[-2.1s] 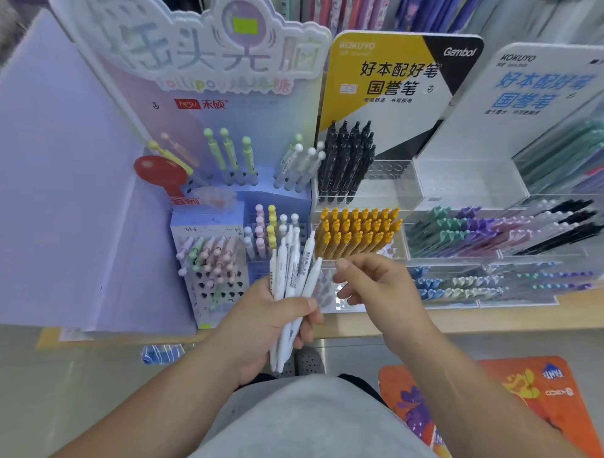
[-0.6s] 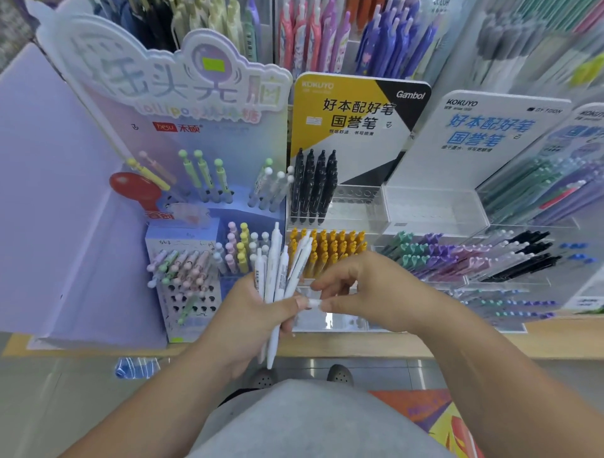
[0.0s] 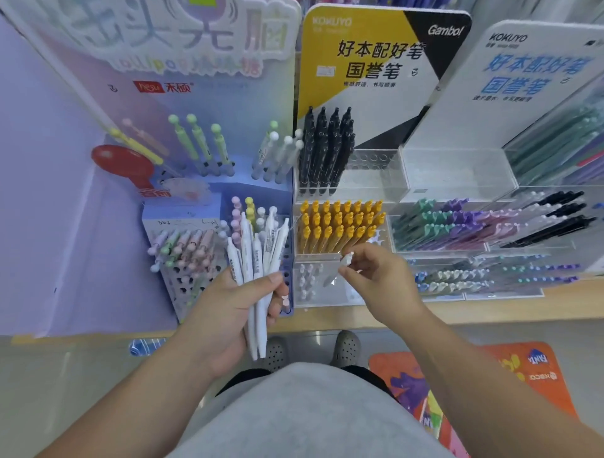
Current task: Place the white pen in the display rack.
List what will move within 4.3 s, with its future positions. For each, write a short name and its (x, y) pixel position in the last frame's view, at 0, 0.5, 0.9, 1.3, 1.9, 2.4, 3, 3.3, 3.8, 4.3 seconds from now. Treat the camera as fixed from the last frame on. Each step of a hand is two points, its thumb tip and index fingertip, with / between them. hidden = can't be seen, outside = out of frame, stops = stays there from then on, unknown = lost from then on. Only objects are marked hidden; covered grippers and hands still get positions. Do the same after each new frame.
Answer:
bunch of white pens: (256, 281) (246, 283) (245, 284) (254, 284) (278, 276) (250, 279) (245, 289) (242, 292) (239, 297) (258, 298)
white pen: (340, 269) (325, 283) (320, 283) (319, 274) hidden hidden hidden hidden hidden hidden
white pen: hidden hidden hidden (282, 258) (315, 265) (351, 267) (325, 288) (318, 292) stops
left hand: (282, 278)/(283, 267) (273, 283)/(274, 274) (271, 287)/(273, 275) (281, 285)/(282, 275) (309, 279)/(310, 268) (274, 264)/(281, 264) (261, 273)/(275, 272) (260, 279)/(273, 274) (258, 286)/(271, 277) (273, 285)/(286, 284)
right hand: (341, 268)/(343, 262) (322, 289)/(320, 277) (320, 287)/(320, 279) (334, 280)/(335, 272) (326, 243)/(327, 257) (364, 257)/(364, 261) (328, 295)/(322, 280) (322, 299)/(317, 285) (323, 301)/(320, 290) (338, 294)/(337, 285)

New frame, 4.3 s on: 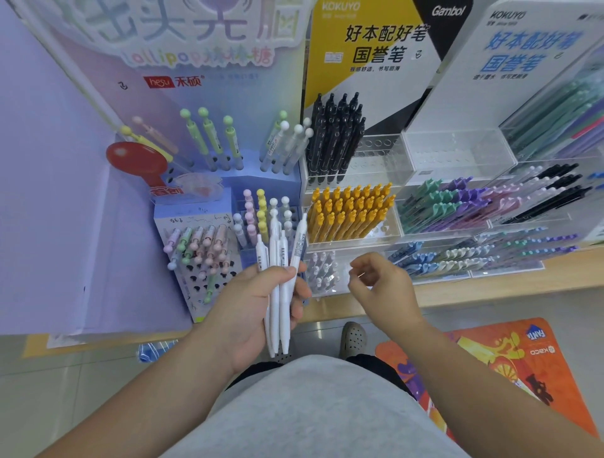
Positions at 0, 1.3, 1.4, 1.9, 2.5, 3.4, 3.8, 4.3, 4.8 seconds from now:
bunch of white pens: (280, 285) (281, 285) (281, 285) (282, 281) (285, 272) (313, 259) (307, 266) (286, 277) (284, 277)
white pen: (294, 264) (378, 239) (367, 244) (354, 247) (346, 253) hidden hidden hidden hidden
white pen: hidden hidden hidden hidden hidden (332, 261) (355, 250) (367, 249) (344, 264)
left hand: (295, 271)/(306, 270) (300, 269)/(308, 269) (297, 269)/(308, 268) (296, 267)/(308, 262) (298, 255)/(311, 250) (344, 264)/(344, 253) (326, 248)/(339, 256) (298, 259)/(315, 259) (297, 258)/(313, 257)
right hand: (352, 278)/(351, 270) (391, 230)/(391, 217) (375, 239)/(375, 224) (351, 252)/(349, 238) (345, 261)/(342, 246) (351, 230)/(349, 235) (383, 221)/(383, 226) (371, 247)/(374, 241) (345, 264)/(347, 255)

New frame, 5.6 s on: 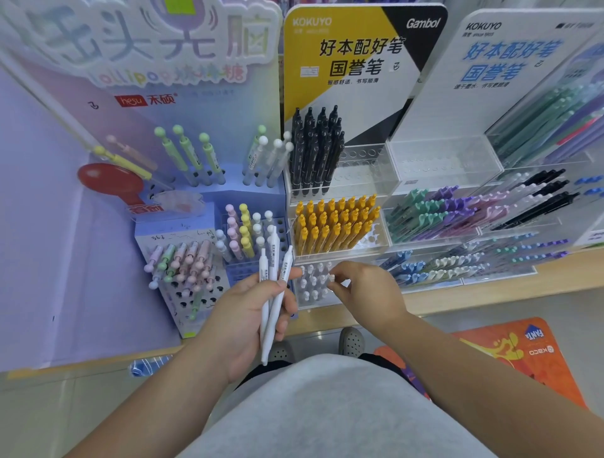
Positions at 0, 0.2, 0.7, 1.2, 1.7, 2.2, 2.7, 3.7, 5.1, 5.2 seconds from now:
bunch of white pens: (272, 295) (275, 293) (300, 278) (279, 281) (273, 287) (268, 295) (278, 295) hidden hidden hidden
white pen: hidden (284, 302) (321, 286) (374, 262) (345, 281) (333, 292) (330, 290) hidden hidden hidden
white pen: hidden hidden hidden hidden hidden hidden hidden (363, 247) (354, 254) (349, 258)
white pen: hidden hidden hidden hidden hidden hidden hidden (289, 287) (288, 300) (286, 302)
left hand: (284, 283)/(304, 274) (294, 286)/(302, 273) (322, 274)/(331, 273) (291, 260)/(310, 265) (285, 266)/(302, 267) (282, 274)/(298, 274) (293, 285)/(308, 280) (303, 251)/(324, 264) (292, 269)/(306, 272) (290, 269)/(303, 273)
right hand: (329, 278)/(331, 273) (335, 279)/(337, 266) (339, 255)/(340, 266) (392, 239)/(393, 242) (349, 282)/(346, 267) (334, 296)/(332, 285) (335, 290)/(336, 280) (392, 220)/(386, 214) (353, 256)/(352, 246) (349, 263)/(347, 251)

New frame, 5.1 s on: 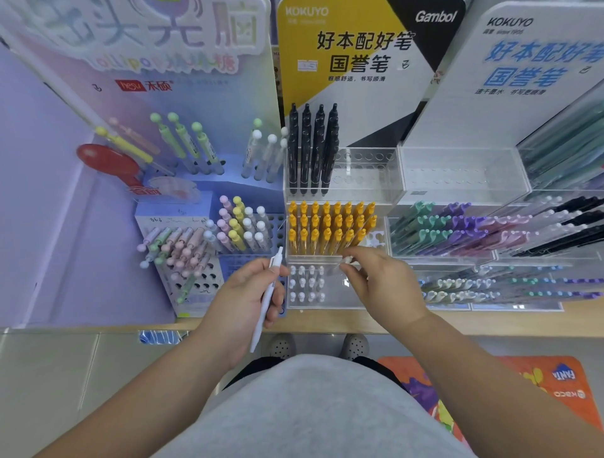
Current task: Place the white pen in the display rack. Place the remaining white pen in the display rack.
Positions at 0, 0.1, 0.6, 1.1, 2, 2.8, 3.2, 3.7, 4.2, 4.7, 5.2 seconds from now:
white pen: (347, 262) (342, 265) (334, 269) (331, 271) hidden hidden hidden hidden hidden hidden hidden
white pen: (266, 299) (265, 301) (257, 305) (264, 304) (367, 266) (336, 282) (331, 283) hidden hidden hidden hidden
left hand: (275, 268)/(290, 274) (274, 269)/(287, 275) (266, 272)/(279, 278) (270, 277)/(285, 279) (294, 281)/(294, 262) (293, 286)/(295, 257) (295, 285)/(296, 254) (303, 287)/(304, 270) (541, 397)/(550, 392) outside outside
right hand: (346, 264)/(346, 253) (341, 270)/(341, 257) (330, 272)/(333, 261) (328, 276)/(329, 261) (394, 251)/(394, 249) (333, 282)/(337, 274) (327, 286)/(331, 280) (361, 290)/(366, 281) outside outside outside

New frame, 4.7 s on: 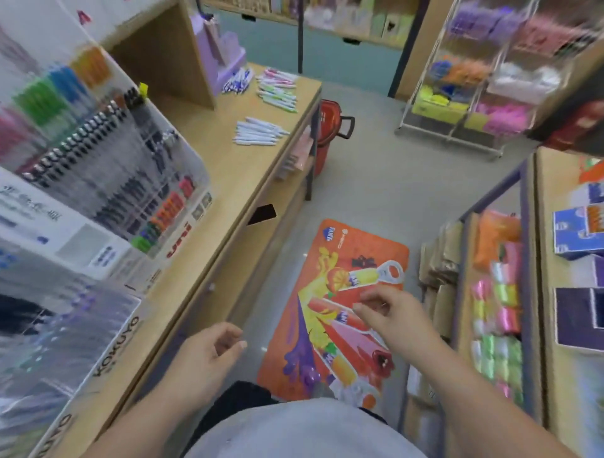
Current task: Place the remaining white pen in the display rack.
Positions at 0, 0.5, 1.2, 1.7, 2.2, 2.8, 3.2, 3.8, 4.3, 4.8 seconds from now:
bunch of white pens: (259, 132) (259, 132) (259, 132) (259, 132) (259, 132) (250, 134) (247, 120) (248, 55) (248, 87) (212, 245)
left hand: (244, 346)/(245, 343) (327, 186)/(329, 184) (319, 68)/(318, 70) (288, 91)/(287, 96) (252, 127)/(249, 140) (245, 129)/(252, 136) (244, 112)/(247, 117) (248, 44)/(238, 45) (249, 77)/(241, 82) (209, 231)/(191, 234)
right hand: (354, 309)/(359, 307) (399, 185)/(402, 182) (363, 80)/(364, 77) (285, 67)/(287, 67) (262, 109)/(264, 114) (251, 122)/(247, 126) (246, 109)/(242, 111) (249, 45)/(248, 48) (244, 73)/(254, 75) (185, 215)/(204, 221)

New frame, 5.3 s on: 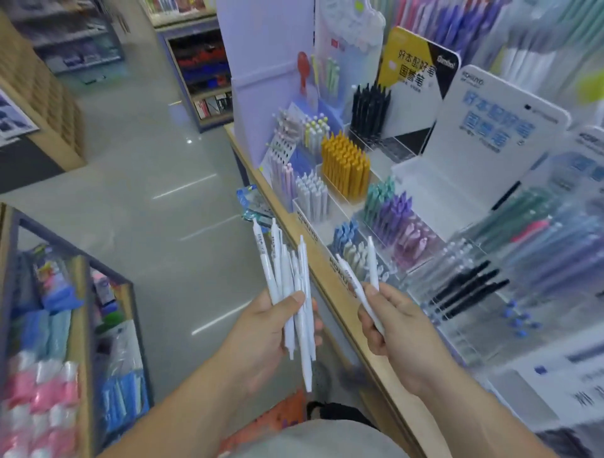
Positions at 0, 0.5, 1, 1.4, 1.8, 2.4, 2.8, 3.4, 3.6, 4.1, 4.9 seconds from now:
bunch of white pens: (291, 295) (281, 191) (274, 143) (281, 146) (293, 148) (290, 144) (286, 151) (278, 153) (278, 154) (277, 155) (294, 157)
white pen: (374, 274) (334, 171) (286, 137) (310, 138) (325, 145) (331, 184) (314, 205) (315, 200) (315, 201) (310, 197) hidden
left hand: (302, 296)/(307, 293) (289, 185)/(294, 185) (275, 140)/(286, 137) (284, 137)/(296, 148) (294, 141)/(308, 150) (291, 141)/(299, 151) (289, 148)/(297, 156) (281, 150)/(289, 156) (280, 150)/(290, 158) (280, 150)/(289, 159) (294, 160)/(306, 159)
right hand: (366, 288)/(356, 304) (314, 191)/(314, 193) (275, 139)/(271, 152) (282, 138)/(283, 144) (292, 145)/(299, 148) (330, 199)/(315, 189) (312, 206)/(310, 200) (312, 198)/(315, 196) (311, 198)/(315, 198) (306, 196)/(313, 196) (304, 154)/(303, 157)

